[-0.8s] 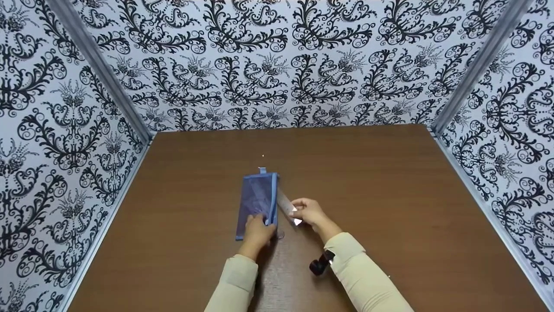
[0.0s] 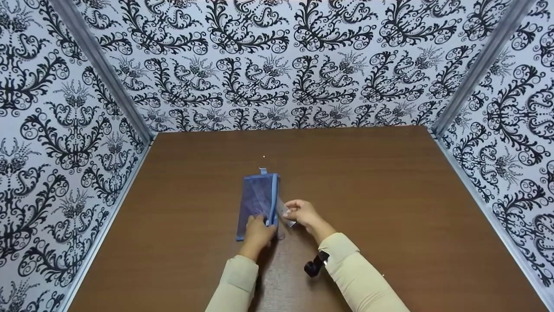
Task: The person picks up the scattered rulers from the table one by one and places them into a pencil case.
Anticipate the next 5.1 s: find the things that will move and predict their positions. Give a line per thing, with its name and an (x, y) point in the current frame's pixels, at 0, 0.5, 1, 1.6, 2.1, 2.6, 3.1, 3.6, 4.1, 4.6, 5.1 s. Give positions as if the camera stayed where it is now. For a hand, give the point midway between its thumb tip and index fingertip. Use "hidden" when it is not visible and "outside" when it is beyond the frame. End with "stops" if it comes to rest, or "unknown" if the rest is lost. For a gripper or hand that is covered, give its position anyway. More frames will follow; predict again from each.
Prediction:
clear plastic ruler: (281, 206) (275, 206) (271, 205) (269, 206) (268, 205) (268, 205) (267, 204) (265, 204) stops
right hand: (286, 215) (283, 215) (279, 215) (279, 215) (278, 215) (279, 216) (278, 216) (276, 216) (275, 218) stops

